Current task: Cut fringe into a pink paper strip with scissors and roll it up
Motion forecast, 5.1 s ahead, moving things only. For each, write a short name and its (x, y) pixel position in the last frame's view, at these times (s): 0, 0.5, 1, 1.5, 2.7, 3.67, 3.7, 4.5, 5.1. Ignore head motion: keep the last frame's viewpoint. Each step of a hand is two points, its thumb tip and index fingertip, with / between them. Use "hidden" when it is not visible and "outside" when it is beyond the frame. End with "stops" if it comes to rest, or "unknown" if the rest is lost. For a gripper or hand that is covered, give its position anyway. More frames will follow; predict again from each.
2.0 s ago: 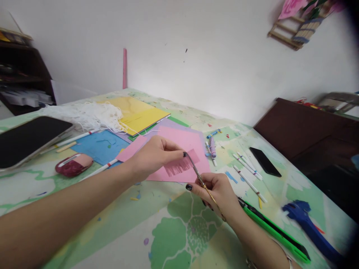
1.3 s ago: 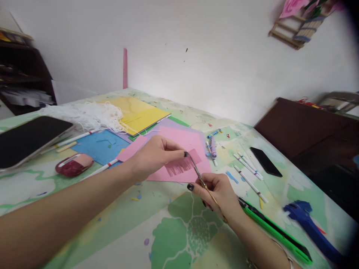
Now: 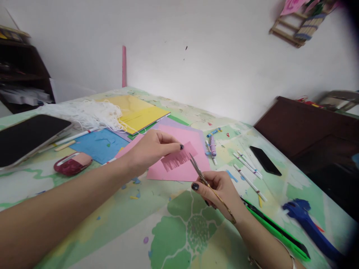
left hand: (183, 148)/(183, 155) (185, 153)/(187, 158) (185, 154)/(189, 160) (185, 155)/(188, 161) (186, 154)/(190, 158) stops

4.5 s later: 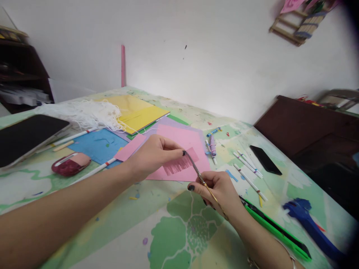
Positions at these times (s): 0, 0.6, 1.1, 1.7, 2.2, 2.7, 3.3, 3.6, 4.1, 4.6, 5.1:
left hand: (184, 154)/(190, 157) (185, 153)/(189, 157) (181, 146)/(182, 153) (184, 152)/(187, 156) (185, 153)/(187, 157) (185, 152)/(188, 156) (185, 152)/(188, 156) (185, 152)/(188, 156) (185, 153)/(188, 156) (185, 152)/(188, 156) (184, 149)/(186, 154)

